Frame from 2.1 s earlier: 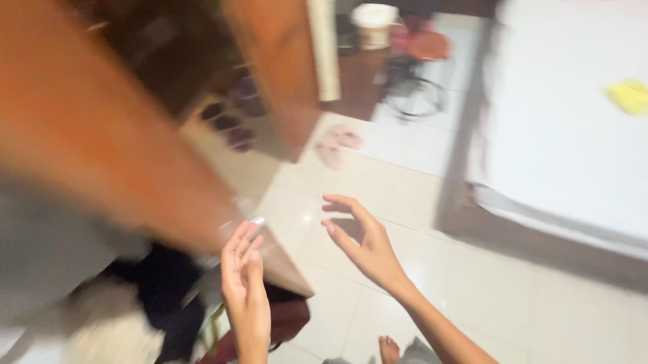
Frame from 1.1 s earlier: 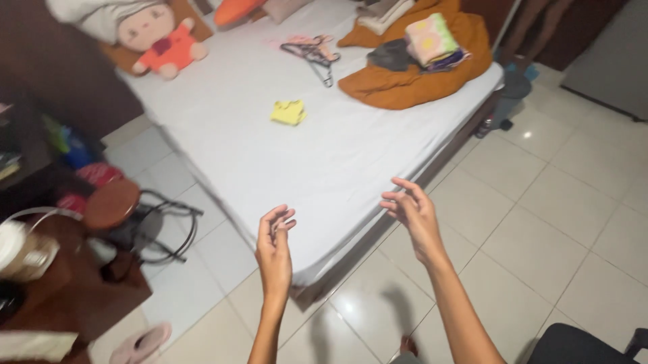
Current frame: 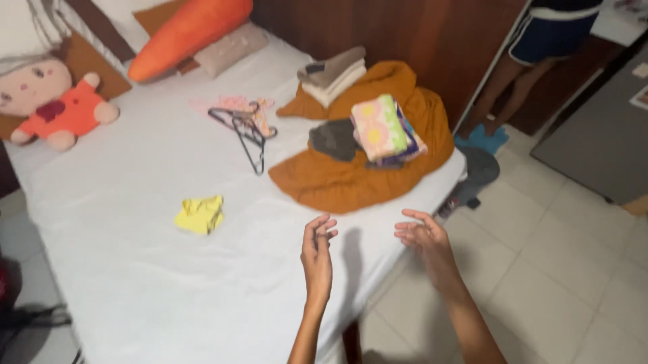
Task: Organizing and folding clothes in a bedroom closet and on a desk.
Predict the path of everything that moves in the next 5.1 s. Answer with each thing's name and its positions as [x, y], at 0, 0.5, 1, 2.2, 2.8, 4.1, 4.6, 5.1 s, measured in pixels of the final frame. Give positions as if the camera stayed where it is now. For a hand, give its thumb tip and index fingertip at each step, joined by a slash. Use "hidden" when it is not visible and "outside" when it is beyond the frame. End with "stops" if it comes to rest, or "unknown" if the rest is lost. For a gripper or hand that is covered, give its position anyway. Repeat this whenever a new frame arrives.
black plastic hangers: [246, 133] [246, 133] [246, 133] [246, 133] [233, 123] [251, 156] [255, 138] [235, 146]
yellow plastic hanger: [255, 115] [255, 115] [255, 115] [255, 115] [255, 115] [256, 129] [262, 114] [230, 108]
bunch of pink plastic hangers: [241, 111] [241, 111] [241, 111] [241, 111] [241, 111] [256, 131] [258, 113] [228, 110]
left hand: [320, 230]/[328, 218] [316, 141]/[321, 138] [338, 107]/[338, 105] [267, 160]/[257, 151] [245, 127]/[242, 128] [281, 147]/[262, 157] [281, 133]/[268, 138] [268, 131]/[255, 138]
right hand: [414, 225]/[404, 214] [409, 127]/[402, 125] [393, 77]/[387, 80] [290, 133]/[288, 135] [272, 131]/[272, 134] [288, 163]/[282, 160] [290, 150]/[279, 141] [284, 146]/[264, 138]

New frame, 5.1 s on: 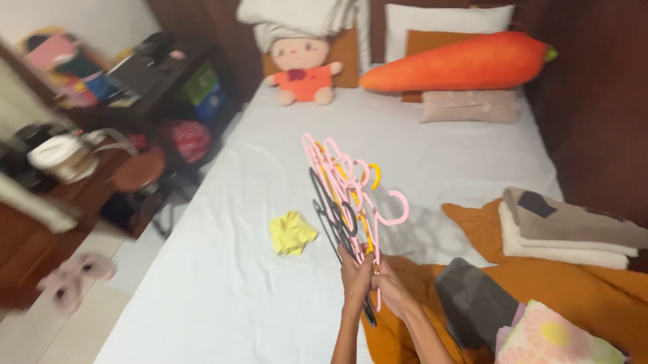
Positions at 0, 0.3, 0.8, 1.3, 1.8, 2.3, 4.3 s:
black plastic hangers: [336, 227] [304, 296] outside outside outside outside hidden
yellow plastic hanger: [354, 197] [317, 258] outside outside hidden hidden hidden
bunch of pink plastic hangers: [352, 197] [314, 266] outside outside hidden hidden hidden
left hand: [369, 253]/[354, 243] [340, 323]/[325, 309] outside outside outside outside unknown
right hand: [372, 281]/[366, 249] [346, 346]/[333, 320] outside outside outside unknown

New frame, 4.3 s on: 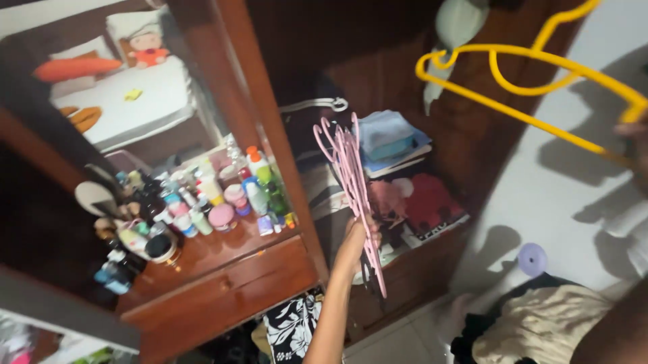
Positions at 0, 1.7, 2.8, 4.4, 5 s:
black plastic hangers: [371, 263] [376, 247] hidden [370, 216] [413, 257]
bunch of pink plastic hangers: [352, 187] [339, 177] [356, 164] [337, 165] [380, 172]
left hand: [366, 218]/[369, 223] [361, 204]/[364, 209] [385, 203]/[386, 202] [362, 191]/[363, 194] [403, 201]/[396, 202]

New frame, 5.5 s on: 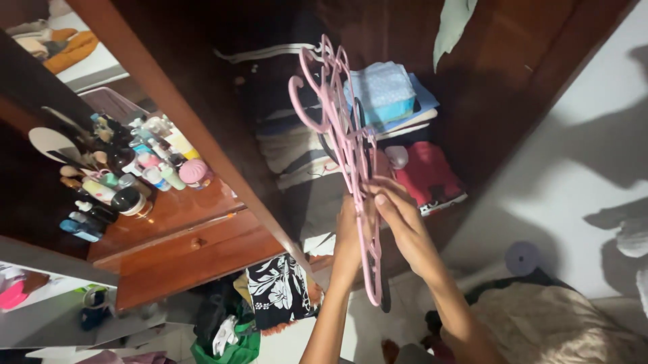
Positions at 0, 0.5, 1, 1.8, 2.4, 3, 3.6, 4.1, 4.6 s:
black plastic hangers: [362, 162] hidden hidden hidden hidden [341, 208] [305, 156] [269, 135] [288, 141]
bunch of pink plastic hangers: [346, 152] [311, 128] [251, 93] [253, 79] [294, 103] [320, 141] [276, 107] [235, 94] [245, 107]
pink plastic hanger: hidden [382, 163] outside outside outside stops
pink plastic hanger: hidden hidden hidden hidden hidden [371, 175] outside outside outside
left hand: [375, 200]/[374, 201] [356, 192]/[347, 181] [306, 155]/[296, 133] [305, 138]/[303, 122] [321, 159]/[337, 158] [345, 198]/[336, 199] [310, 165]/[308, 169] [267, 132]/[276, 138] [268, 133]/[295, 148]
right hand: [381, 199]/[366, 188] [401, 209]/[388, 200] outside outside [338, 161]/[326, 157] [388, 215]/[380, 213] [372, 12]/[371, 18] outside outside

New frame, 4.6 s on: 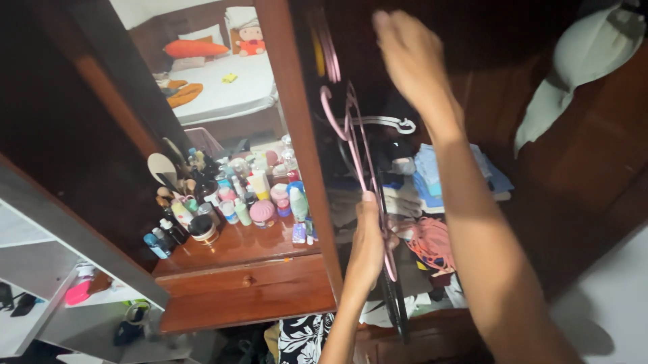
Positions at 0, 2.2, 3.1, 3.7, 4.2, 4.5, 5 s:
black plastic hangers: [381, 207] [386, 208] [438, 242] [439, 257] [414, 106] [400, 82] [382, 23]
bunch of pink plastic hangers: [359, 172] [350, 54] [327, 65] stops
left hand: [365, 196]/[384, 214] [374, 165]/[386, 182] [449, 264]/[427, 238] [455, 304]/[425, 270] [420, 142]/[411, 115] [378, 21]/[379, 20] outside
right hand: [381, 26]/[381, 33] [350, 14]/[359, 21] [470, 345]/[465, 307] [478, 323]/[464, 296] [437, 159]/[426, 149] [400, 30]/[390, 41] [388, 11]/[384, 12]

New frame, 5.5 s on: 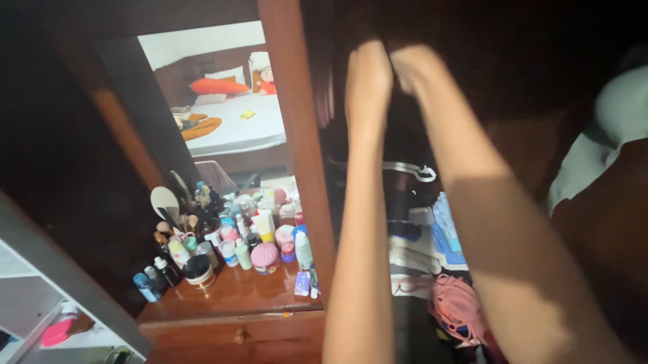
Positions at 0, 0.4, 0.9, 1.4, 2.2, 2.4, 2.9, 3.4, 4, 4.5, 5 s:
black plastic hangers: [393, 91] [376, 105] [376, 105] hidden hidden hidden hidden hidden hidden hidden hidden
left hand: [368, 42]/[380, 61] [428, 130]/[377, 105] outside outside unknown
right hand: [406, 82]/[397, 76] [410, 60]/[390, 57] outside/[398, 332] outside unknown

